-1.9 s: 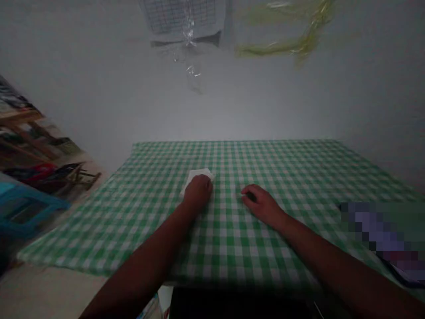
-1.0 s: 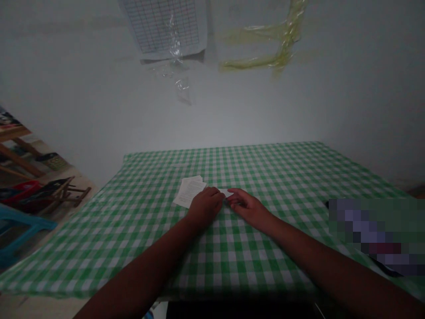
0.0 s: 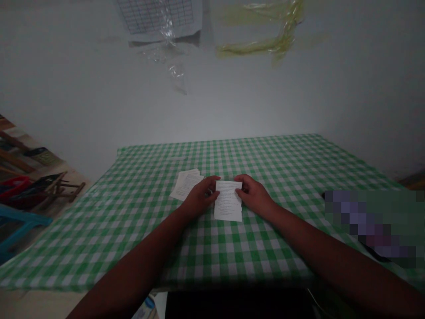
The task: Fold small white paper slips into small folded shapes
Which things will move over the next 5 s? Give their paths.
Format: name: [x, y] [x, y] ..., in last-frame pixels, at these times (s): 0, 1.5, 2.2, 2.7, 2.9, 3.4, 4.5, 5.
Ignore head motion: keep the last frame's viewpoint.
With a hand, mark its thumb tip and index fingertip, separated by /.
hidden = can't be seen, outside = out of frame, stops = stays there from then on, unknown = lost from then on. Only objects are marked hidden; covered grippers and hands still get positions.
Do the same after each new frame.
left hand: [218, 193]/[220, 181] [219, 201]/[225, 197] [220, 202]/[224, 196] [219, 198]/[222, 190] [218, 198]/[221, 189] [216, 195]/[217, 185] [224, 201]/[219, 190] [220, 194]/[217, 189]
right hand: [238, 190]/[234, 181] [242, 187]/[239, 185] [239, 184]/[237, 185] [233, 197]/[231, 196] [231, 202]/[228, 200] [229, 210]/[224, 204] [231, 203]/[227, 198] [234, 209]/[226, 202]

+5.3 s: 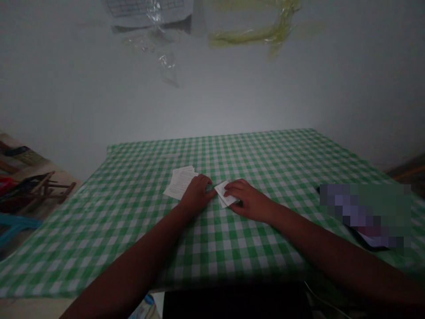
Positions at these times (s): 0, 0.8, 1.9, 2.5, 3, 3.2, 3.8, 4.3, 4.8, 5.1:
left hand: [216, 191]/[213, 186] [215, 196]/[216, 187] [216, 196]/[220, 189] stops

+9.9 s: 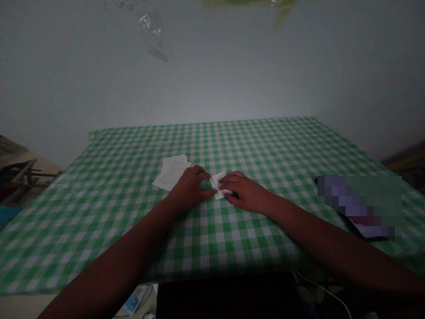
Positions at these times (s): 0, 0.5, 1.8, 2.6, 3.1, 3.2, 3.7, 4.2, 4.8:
left hand: [215, 193]/[213, 180] [216, 197]/[213, 180] [215, 198]/[213, 180] [210, 192]/[212, 177] [217, 189]/[212, 181] [217, 190]/[212, 180] [218, 194]/[218, 188] [224, 202]/[221, 187] [222, 195]/[222, 188]
right hand: [224, 196]/[218, 193] [225, 196]/[217, 192] [225, 192]/[219, 180] [225, 192]/[218, 184] [225, 192]/[218, 185] [225, 192]/[217, 185] [224, 191]/[218, 185] [225, 191]/[218, 182] [227, 185]/[218, 183]

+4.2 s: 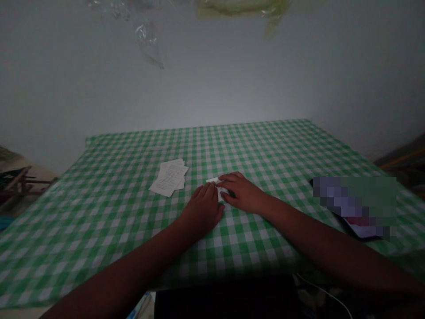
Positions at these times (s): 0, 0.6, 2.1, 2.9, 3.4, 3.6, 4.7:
left hand: [222, 206]/[219, 190] [219, 198]/[220, 191] [217, 195]/[222, 184] [219, 199]/[226, 191] [222, 202]/[226, 190] stops
right hand: [223, 194]/[215, 186] [224, 188]/[215, 186] [229, 191]/[226, 193] [230, 186]/[228, 186] [230, 194]/[233, 194] [230, 199]/[235, 197] [232, 206]/[237, 205]

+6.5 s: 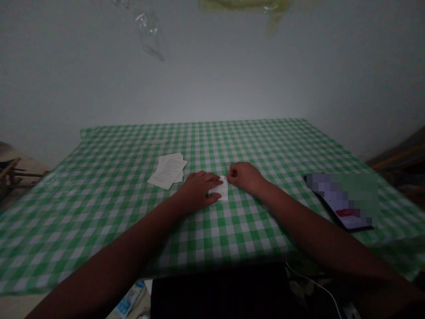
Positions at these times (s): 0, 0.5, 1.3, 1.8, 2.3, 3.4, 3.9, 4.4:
left hand: [220, 197]/[224, 185] [203, 174]/[208, 171] [210, 195]/[217, 185] [210, 199]/[216, 184] [219, 198]/[220, 183] stops
right hand: [228, 177]/[232, 178] [230, 174]/[228, 175] [224, 196]/[217, 185] [226, 194]/[217, 185] [227, 199]/[218, 186] [227, 187]/[228, 178] [228, 191]/[230, 183] [229, 197]/[231, 188]

